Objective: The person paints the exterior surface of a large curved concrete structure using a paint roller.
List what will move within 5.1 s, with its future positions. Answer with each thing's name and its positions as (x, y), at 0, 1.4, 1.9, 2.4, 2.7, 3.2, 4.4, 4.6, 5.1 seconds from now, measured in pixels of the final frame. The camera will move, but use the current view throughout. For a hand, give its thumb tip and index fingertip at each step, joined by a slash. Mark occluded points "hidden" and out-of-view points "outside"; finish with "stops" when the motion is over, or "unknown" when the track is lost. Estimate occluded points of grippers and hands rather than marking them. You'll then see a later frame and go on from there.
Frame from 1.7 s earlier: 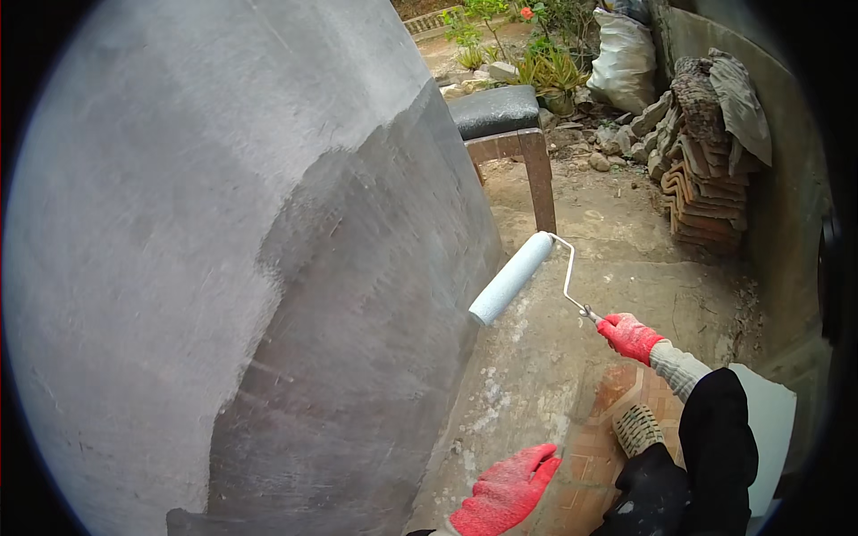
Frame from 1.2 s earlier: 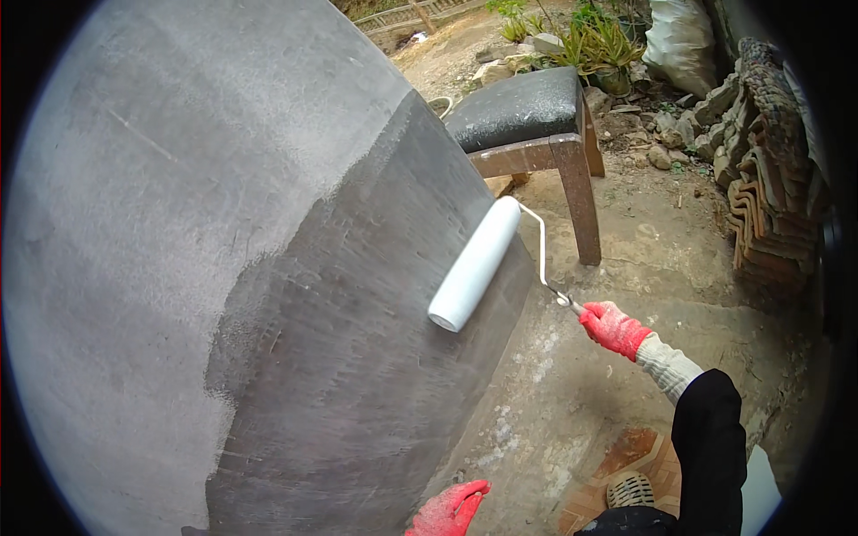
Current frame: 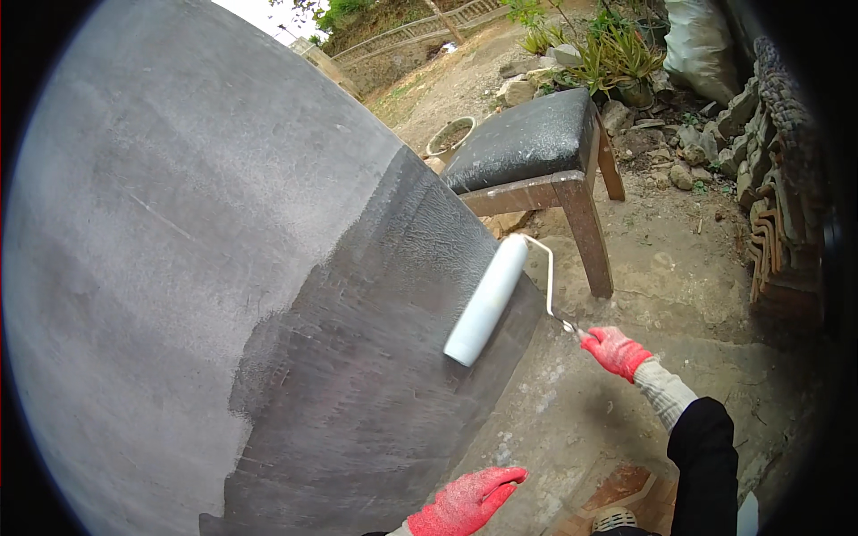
paint roller with pale blue sleeve: (488, 299) (463, 276) (503, 314) (502, 308) (507, 324) (461, 328) (470, 374) (383, 323) (481, 390)
left hand: (516, 490)/(521, 475) (541, 474)/(552, 463) (546, 480)/(559, 468) (541, 487)/(554, 475) (556, 486)/(569, 472) (549, 484)/(563, 471) (567, 497)/(579, 483) (558, 480)/(567, 468) (539, 477)/(541, 473)
right hand: (582, 341)/(587, 342) (569, 317)/(574, 321) (598, 347)/(604, 351) (593, 343)/(601, 345) (597, 359)/(608, 361) (557, 374)/(567, 372) (568, 420)/(578, 418) (516, 398)/(528, 395) (566, 435)/(576, 432)

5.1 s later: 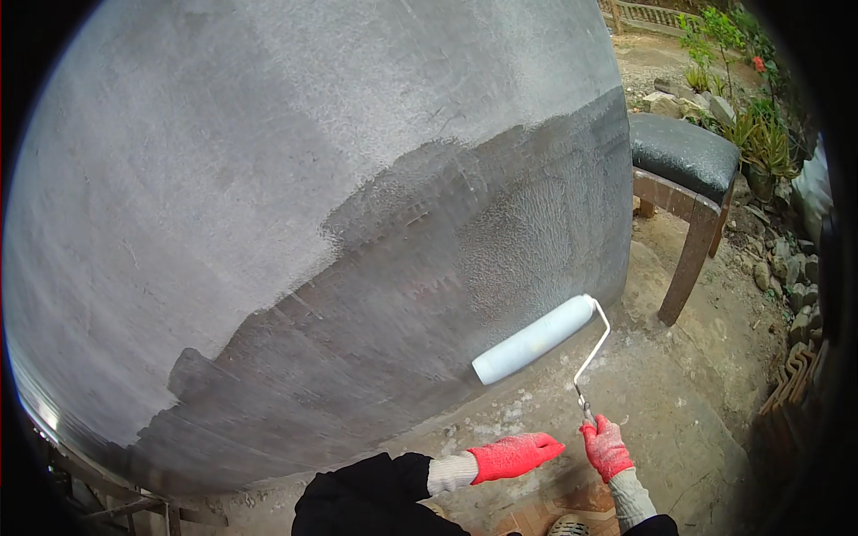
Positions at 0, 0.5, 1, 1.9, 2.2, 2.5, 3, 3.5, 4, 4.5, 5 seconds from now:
paint roller with pale blue sleeve: (534, 340) (484, 319) (466, 363) (416, 301) (481, 392) (476, 389) (483, 378) (433, 290) (465, 395) (423, 321) (424, 388)
left hand: (563, 449)/(557, 447) (562, 380)/(564, 366) (532, 405)/(538, 405) (484, 467)/(496, 453) (471, 485)/(473, 477) (463, 500)/(461, 486) (430, 520)/(432, 501) outside/(419, 522) outside outside outside/(407, 527)
right hand: (584, 423)/(591, 426) (554, 419)/(564, 415) (531, 459)/(542, 453) (488, 426)/(495, 424) (529, 470)/(535, 468) (525, 472)/(534, 473) (520, 463)/(526, 464) (479, 422)/(482, 436) (506, 478)/(506, 490) (469, 448)/(471, 461) (474, 479)/(484, 481)

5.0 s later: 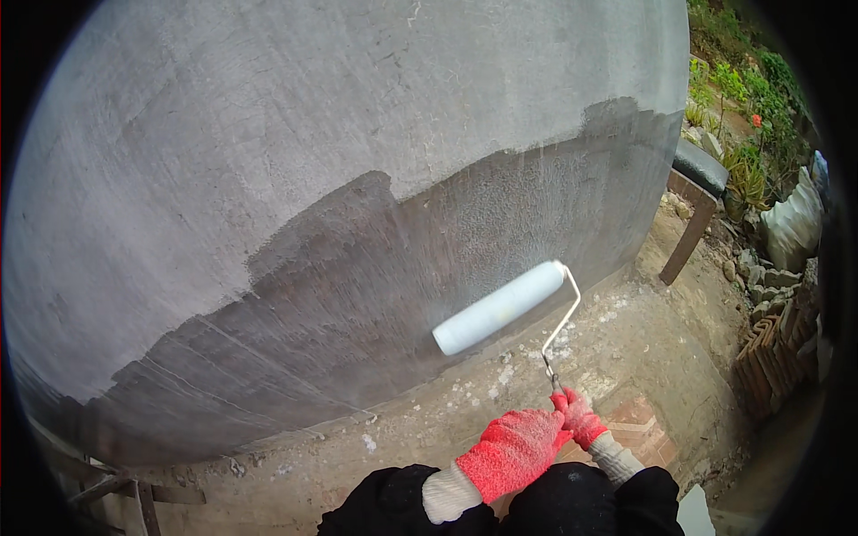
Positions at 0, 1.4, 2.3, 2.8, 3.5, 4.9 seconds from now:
paint roller with pale blue sleeve: (499, 308) (465, 320) (452, 371) (429, 338) (425, 368) (301, 331)
left hand: (568, 444)/(555, 427) (519, 416)/(514, 405) (501, 430)/(511, 437) (493, 412)/(496, 419) (480, 431)/(482, 436) (392, 421)/(395, 429)
right hand: (554, 394)/(555, 399) (517, 414)/(516, 417) (511, 452)/(511, 449) (513, 452)/(514, 463) (509, 442)/(510, 446) (497, 432)/(497, 437)

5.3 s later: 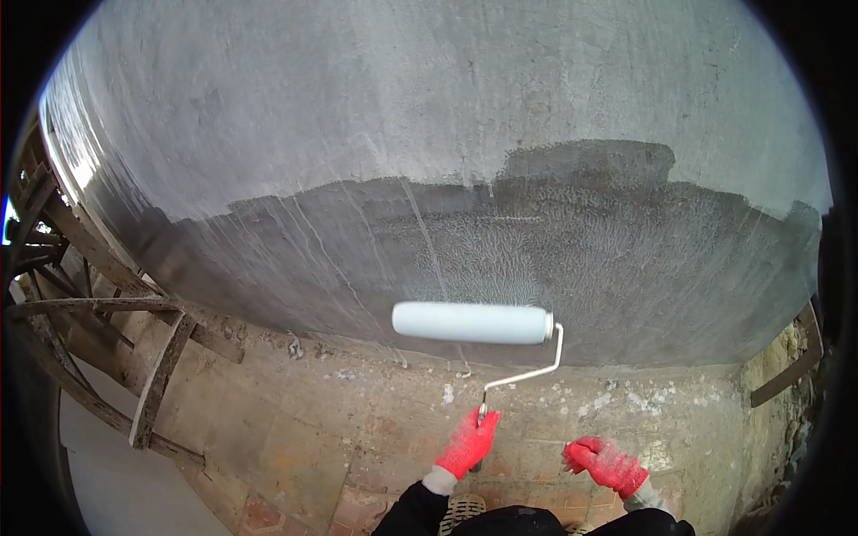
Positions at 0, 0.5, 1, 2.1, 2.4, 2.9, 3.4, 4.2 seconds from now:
paint roller with pale blue sleeve: (472, 323) (470, 201) (476, 364) (419, 275) (405, 245) (427, 340) (359, 311) (336, 258)
left hand: (494, 412)/(493, 418) (494, 344)/(485, 354) (488, 438)/(483, 449) (442, 381)/(439, 393) (432, 361)/(428, 372) (439, 424)/(433, 438) (385, 415)/(386, 437) (355, 354)/(357, 377)
right hand: (574, 447)/(566, 455) (570, 442)/(564, 449) (562, 456)/(557, 462) (560, 447)/(556, 454) (553, 445)/(548, 452) (565, 431)/(560, 441) (561, 421)/(553, 429) (506, 407)/(502, 413)

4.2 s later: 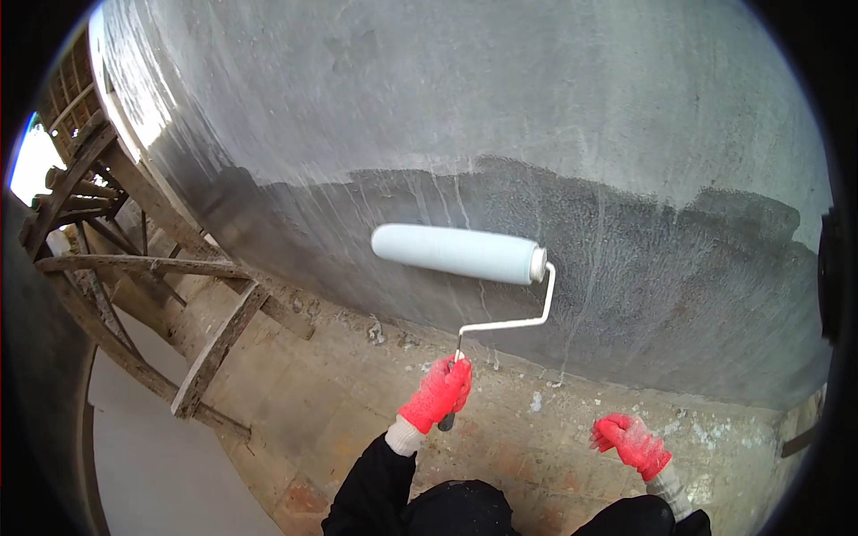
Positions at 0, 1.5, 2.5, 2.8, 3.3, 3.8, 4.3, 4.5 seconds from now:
paint roller with pale blue sleeve: (459, 252) (477, 348) (419, 314) (369, 244) (416, 273) (416, 267) (413, 264) (415, 257)
left hand: (467, 358)/(463, 382) (477, 419)/(471, 432) (435, 396)/(431, 419) (391, 337)/(386, 364) (416, 361)/(412, 377) (410, 357)/(415, 367) (409, 369)/(414, 344) (409, 363)/(416, 340)
right hand: (602, 425)/(593, 431) (563, 437)/(559, 444) (574, 435)/(565, 443) (550, 414)/(544, 422) (420, 370)/(429, 358) (398, 321)/(396, 327) (392, 322)/(386, 336) (396, 313)/(389, 326)

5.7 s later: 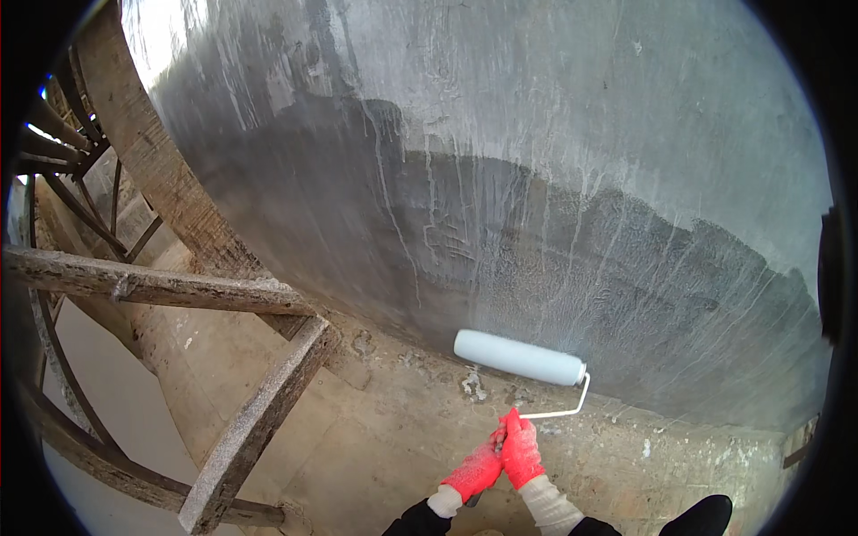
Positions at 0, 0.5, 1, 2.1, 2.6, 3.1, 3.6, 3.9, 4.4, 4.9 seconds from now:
paint roller with pale blue sleeve: (520, 358) (537, 225) (500, 372) (473, 187) (468, 353) (450, 256) (468, 364) (429, 284) (455, 340) (448, 308)
left hand: (505, 460)/(507, 426) (517, 376)/(518, 351) (489, 458)/(485, 440) (459, 342)/(456, 305) (459, 433)/(457, 413) (442, 381)/(437, 351) (459, 441)/(455, 421) (426, 395)/(418, 368) (452, 432)/(444, 411) (438, 411)/(439, 386)
right hand: (515, 409)/(500, 423) (529, 318)/(514, 335) (497, 414)/(484, 426) (463, 278)/(448, 296) (462, 397)/(452, 410) (441, 330)/(427, 344) (458, 403)/(448, 413) (421, 346)/(410, 358) (446, 390)/(438, 401) (439, 366)/(429, 381)

